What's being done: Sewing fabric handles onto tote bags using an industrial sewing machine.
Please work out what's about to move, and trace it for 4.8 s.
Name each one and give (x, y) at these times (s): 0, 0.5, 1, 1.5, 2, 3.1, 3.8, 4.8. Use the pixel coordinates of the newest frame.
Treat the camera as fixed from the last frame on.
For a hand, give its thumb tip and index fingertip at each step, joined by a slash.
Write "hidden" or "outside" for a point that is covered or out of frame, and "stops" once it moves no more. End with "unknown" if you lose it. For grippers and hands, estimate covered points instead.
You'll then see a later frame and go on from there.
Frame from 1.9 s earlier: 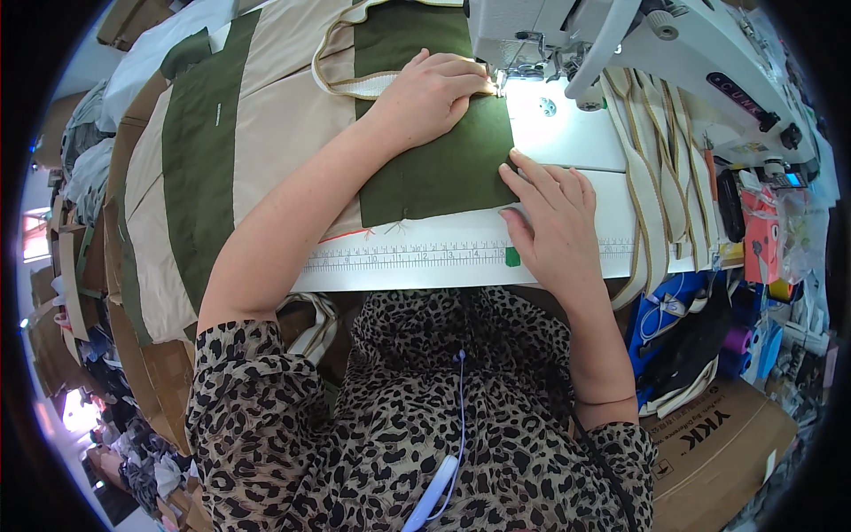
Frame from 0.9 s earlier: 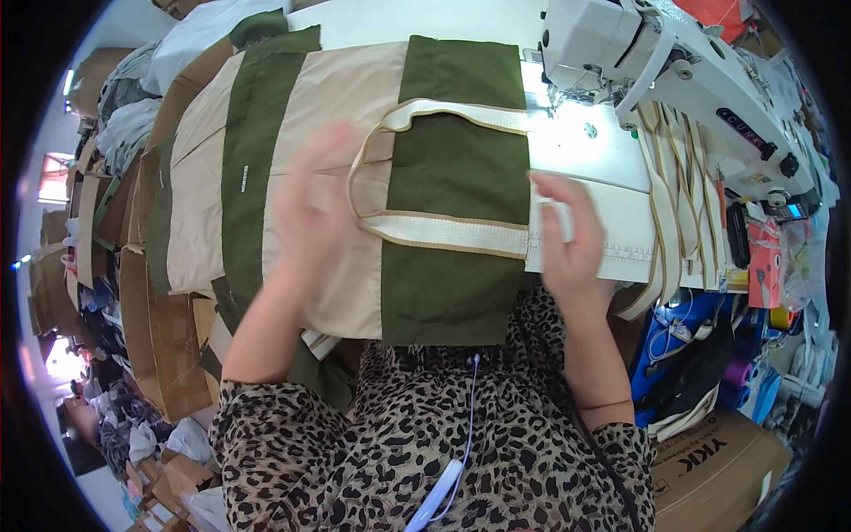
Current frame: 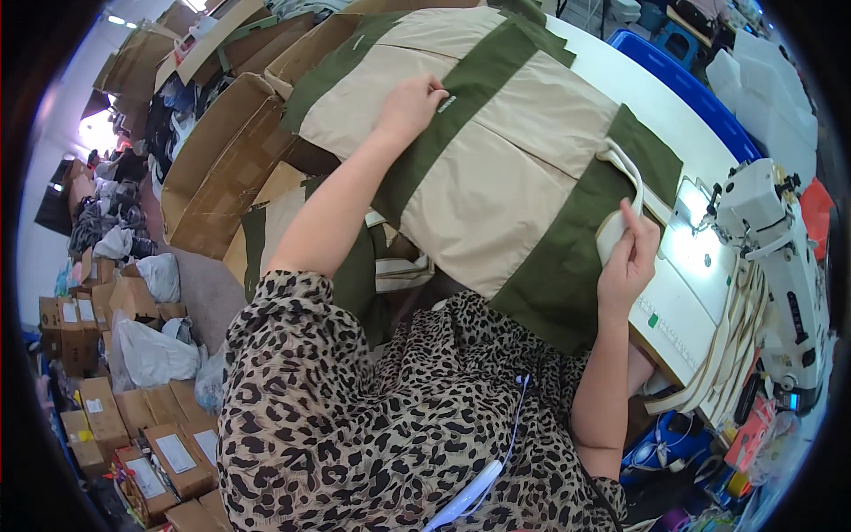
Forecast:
green and beige bag panel with handle: (503, 186) (342, 189) (314, 272) (483, 322) stops
green and beige bag panel: (379, 73) (379, 73) (379, 73) (428, 99) (493, 166) (591, 194) (591, 194) (598, 196)
cream webbing strap with tan edges: (579, 287) (456, 243) hidden hidden hidden hidden (551, 216) (538, 228)
left hand: (447, 92)/(438, 89) (204, 169)/(201, 173) (232, 276)/(226, 280) (461, 209)/(480, 181) (559, 311)/(564, 300) (673, 289)/(671, 255) (659, 247)/(647, 238) (650, 258)/(662, 253)
right hand: (629, 234)/(629, 203) (561, 282)/(576, 236) (457, 290)/(455, 253) (480, 294)/(473, 266) (598, 285)/(591, 254) (631, 358)/(640, 357) (617, 344)/(619, 338) (617, 337)/(630, 324)

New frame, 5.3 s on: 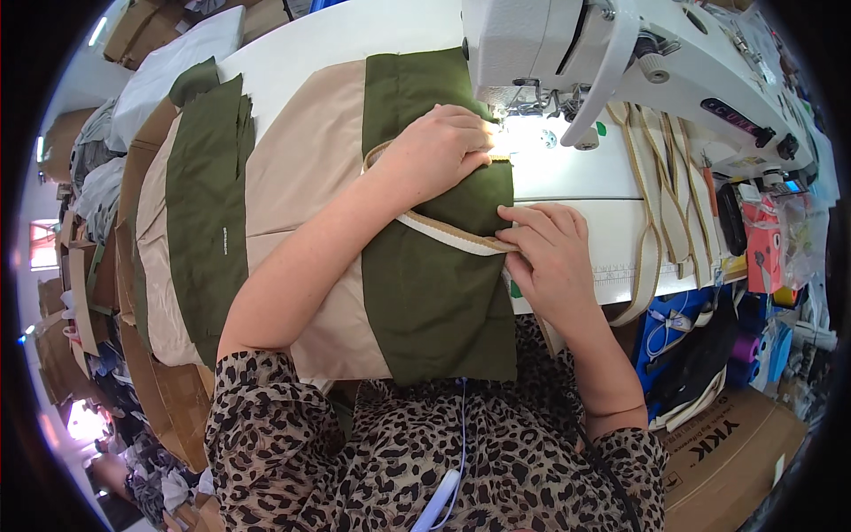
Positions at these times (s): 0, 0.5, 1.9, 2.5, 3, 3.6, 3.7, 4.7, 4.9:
green and beige bag panel: (352, 219) (349, 213) (353, 219) (351, 218) (333, 219) (332, 208) (332, 208) (336, 207) (338, 203)
cream webbing strap with tan edges: (406, 217) (405, 207) (401, 186) (408, 181) (404, 174) (336, 165) (331, 166) (321, 167) (322, 165)
left hand: (484, 159)/(488, 144) (484, 147)/(488, 132) (475, 126)/(488, 120) (467, 123)/(481, 111) (392, 212)/(351, 129) (377, 252)/(398, 237) (397, 259)/(420, 240) (455, 252)/(483, 241) (458, 251)/(486, 241)
right hand: (509, 255)/(507, 239) (513, 250)/(502, 231) (512, 225)/(506, 213) (515, 220)/(508, 206) (559, 282)/(571, 269) (523, 255)/(515, 246) (521, 254)/(512, 244) (501, 312)/(491, 298) (501, 313)/(494, 301)

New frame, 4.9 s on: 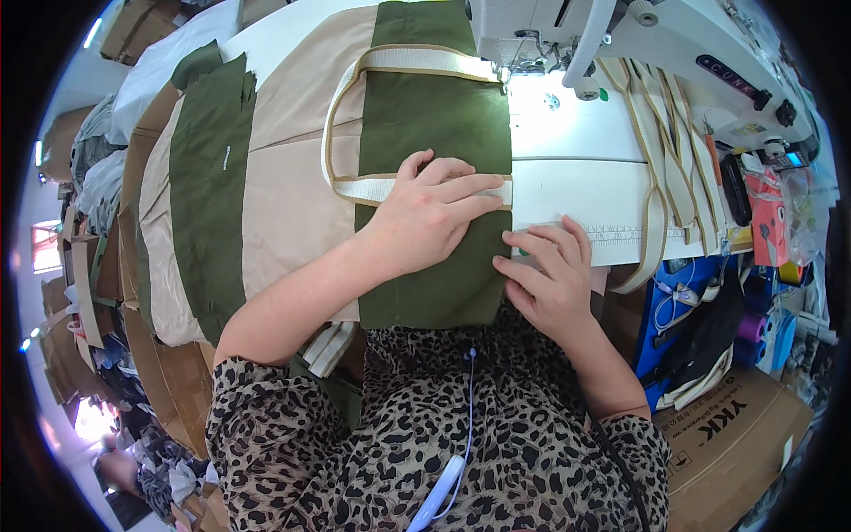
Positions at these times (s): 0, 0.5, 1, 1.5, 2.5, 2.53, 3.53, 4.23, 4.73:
green and beige bag panel: (346, 166) (346, 132) (349, 119) (343, 114) (348, 113) (348, 113) (341, 105) (328, 208) (213, 386)
cream webbing strap with tan edges: (330, 130) (333, 87) (336, 76) (332, 70) (335, 56) (336, 57) (324, 50) (336, 174) (313, 260)
left hand: (465, 214)/(493, 203) (471, 153)/(491, 143) (476, 135)/(492, 127) (476, 127)/(490, 119) (467, 112)/(492, 108) (467, 111)/(492, 106) (470, 99)/(483, 89) (272, 165)/(237, 163) (178, 390)/(179, 380)
right hand: (509, 277)/(502, 263) (512, 208)/(515, 203) (521, 206)/(514, 190) (521, 207)/(513, 190) (522, 197)/(520, 187) (522, 196)/(520, 186) (519, 181)/(515, 165) (389, 223)/(380, 168) (371, 291)/(356, 216)

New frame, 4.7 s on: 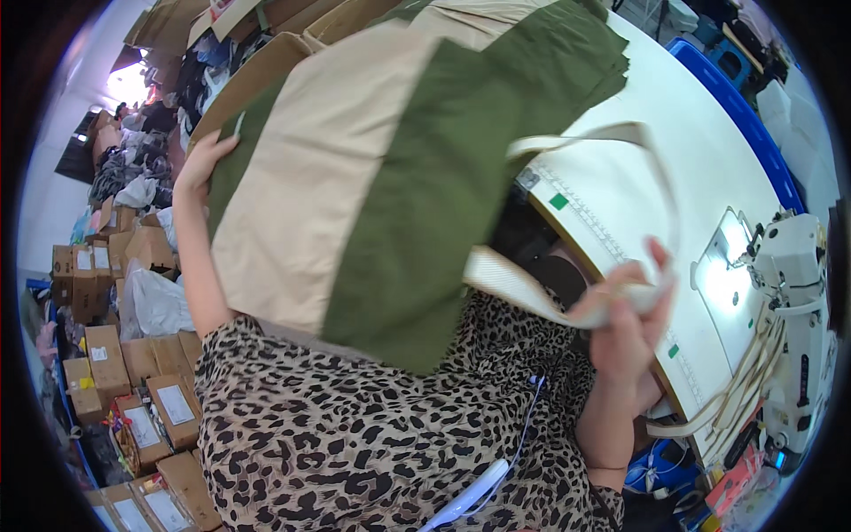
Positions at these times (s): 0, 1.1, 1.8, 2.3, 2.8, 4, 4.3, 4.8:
green and beige bag panel: (366, 193) (363, 215) (363, 215) (363, 215) (363, 215) hidden hidden hidden
cream webbing strap with tan edges: (662, 253) (459, 262) (459, 262) (459, 262) hidden hidden hidden hidden
green and beige bag panel: (499, 27) (480, 70) (653, 197) (632, 203) (615, 188) (614, 188) (621, 190) (625, 191)
cream webbing strap with tan edges: (734, 379) (734, 379) (734, 379) (723, 400) (684, 371) (657, 272) (667, 262) (667, 260)
left hand: (235, 143)/(244, 137) (501, 136)/(508, 130) (665, 288)/(686, 272) (657, 266)/(684, 223) (716, 344)/(703, 339) (688, 258)/(696, 256) (692, 248)/(702, 261) (688, 248)/(702, 261)
right hand: (600, 291)/(639, 234) (551, 309)/(550, 282) (615, 334)/(634, 311) (733, 371)/(741, 375) (636, 409)/(656, 387) (632, 355)/(644, 341) (638, 353)/(645, 343) (638, 354)/(645, 348)

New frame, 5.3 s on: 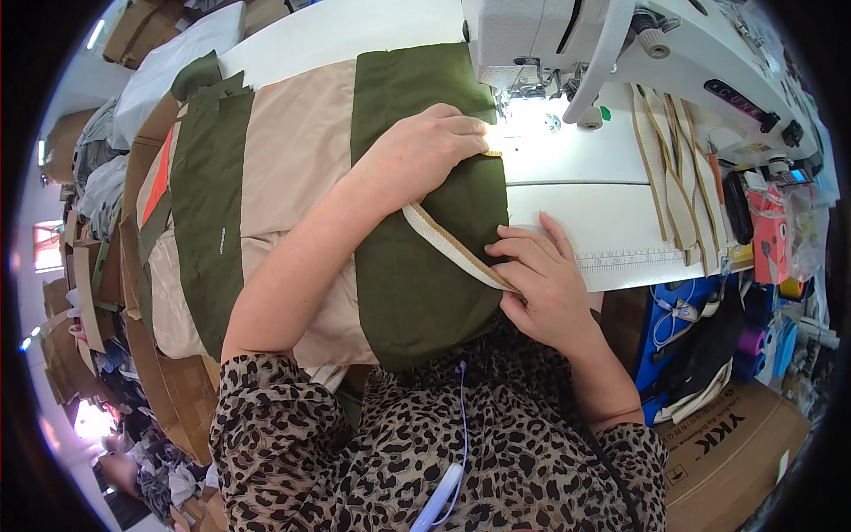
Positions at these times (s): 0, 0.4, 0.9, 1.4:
green and beige bag panel: (335, 206) (341, 204) (345, 200) (351, 199)
cream webbing strap with tan edges: (415, 215) (416, 218) (427, 208) (431, 197)
left hand: (454, 154)/(481, 143) (473, 155)/(490, 143) (478, 153)/(491, 141) (479, 136)/(489, 128)
right hand: (507, 286)/(502, 279) (513, 285)/(506, 277) (524, 278)/(516, 271) (528, 263)/(522, 257)

